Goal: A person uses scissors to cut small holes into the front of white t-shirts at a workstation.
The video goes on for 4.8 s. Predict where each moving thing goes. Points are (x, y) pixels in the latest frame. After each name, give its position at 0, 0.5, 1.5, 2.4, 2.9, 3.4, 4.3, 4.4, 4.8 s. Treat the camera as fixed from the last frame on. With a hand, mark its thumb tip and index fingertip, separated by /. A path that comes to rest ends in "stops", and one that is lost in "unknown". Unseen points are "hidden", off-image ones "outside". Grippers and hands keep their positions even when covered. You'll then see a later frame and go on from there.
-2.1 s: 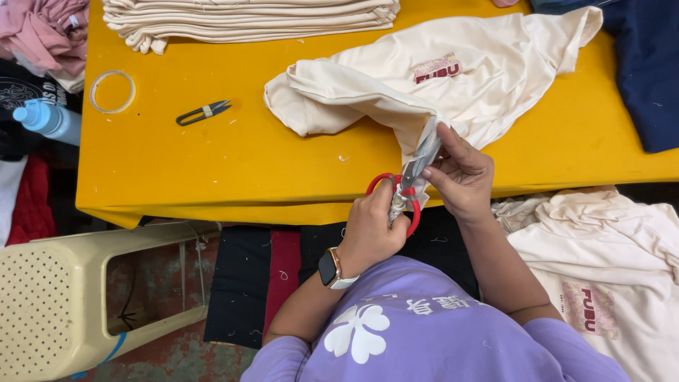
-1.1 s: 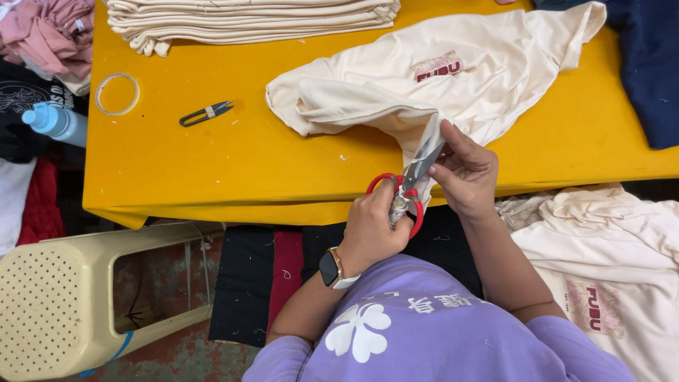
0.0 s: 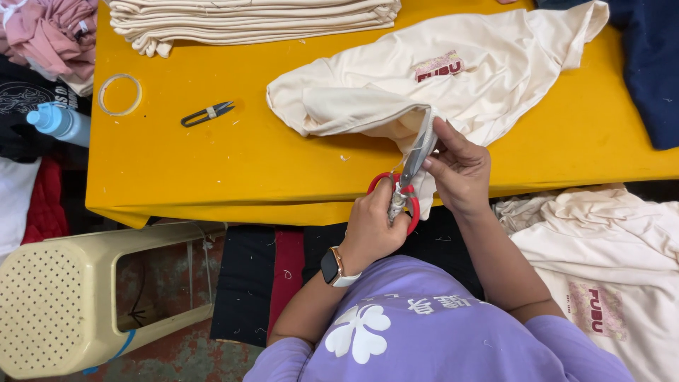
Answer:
right hand: (422, 162)/(442, 122) (428, 156)/(442, 125) (420, 155)/(440, 109) (425, 158)/(444, 118) (431, 153)/(444, 123) (424, 157)/(443, 115) (430, 150)/(446, 117) (425, 153)/(444, 112) (425, 156)/(445, 115)

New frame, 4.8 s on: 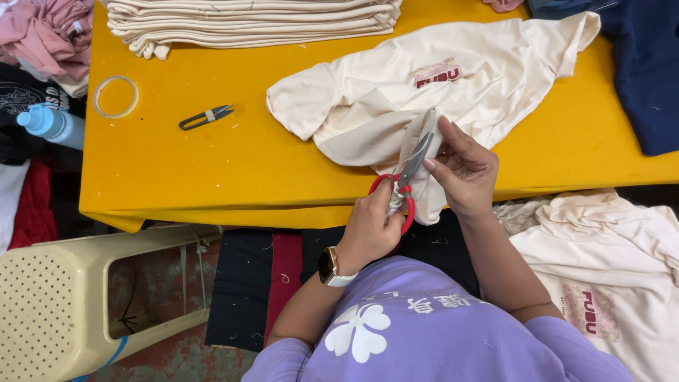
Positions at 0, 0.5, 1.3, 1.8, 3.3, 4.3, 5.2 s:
red-handled scissors: (402, 184) (406, 185) (403, 188) (393, 186) (369, 167) (198, 148) (392, 201)
left hand: (397, 215)/(396, 199) (403, 216)/(399, 198) (402, 218)/(399, 200) (392, 218)/(385, 201) (395, 181)/(370, 161) (220, 147)/(214, 141) (386, 230)/(384, 205)
right hand: (426, 162)/(447, 122) (426, 163)/(449, 118) (428, 162)/(445, 127) (421, 162)/(438, 119) (433, 150)/(428, 135) (422, 167)/(436, 126) (443, 165)/(461, 133)

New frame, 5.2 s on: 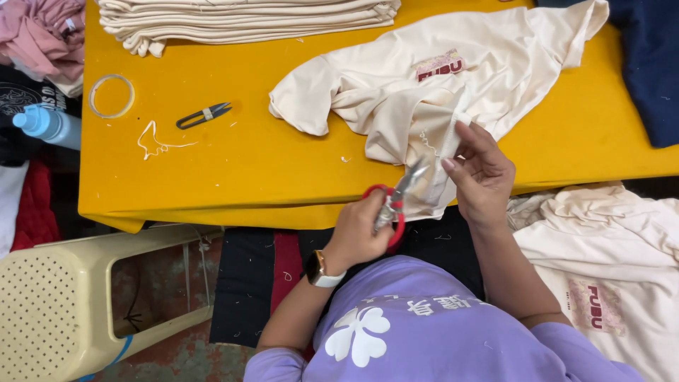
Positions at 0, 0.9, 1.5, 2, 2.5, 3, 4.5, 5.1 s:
red-handled scissors: (396, 198) (414, 189) (418, 188) (419, 189) (423, 184) (417, 191) (416, 182) (411, 187)
left hand: (389, 228)/(387, 203) (407, 219)/(403, 202) (414, 217)/(410, 200) (415, 219)/(414, 198) (421, 212)/(421, 194) (411, 220)/(409, 203) (416, 211)/(412, 193) (406, 215)/(401, 197)
right hand: (447, 162)/(466, 128) (437, 170)/(464, 129) (441, 169)/(466, 133) (445, 164)/(464, 135) (441, 167)/(460, 136) (442, 164)/(463, 123) (438, 156)/(448, 120) (437, 154)/(460, 108)

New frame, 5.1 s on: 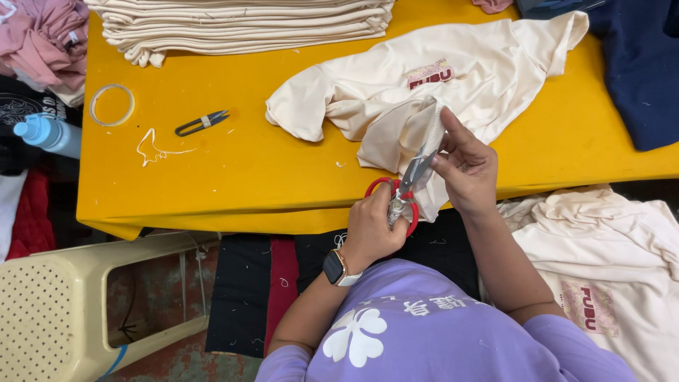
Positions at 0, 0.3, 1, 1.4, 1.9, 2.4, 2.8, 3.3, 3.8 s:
red-handled scissors: (403, 190) (406, 187) (409, 182) (408, 183) (409, 180) stops
left hand: (399, 217)/(394, 200) (401, 216)/(398, 198) (410, 206)/(406, 190) (410, 206)/(405, 191) (410, 206)/(408, 188) (414, 204)/(412, 182) (416, 202)/(414, 179) (411, 203)/(412, 176) (409, 207)/(421, 180)
right hand: (428, 158)/(448, 113) (426, 161)/(447, 114) (425, 161)/(447, 116) (428, 159)/(446, 118) (425, 166)/(446, 123) (421, 171)/(443, 127) (420, 172)/(439, 135) (419, 171)/(431, 142) (418, 171)/(425, 144)

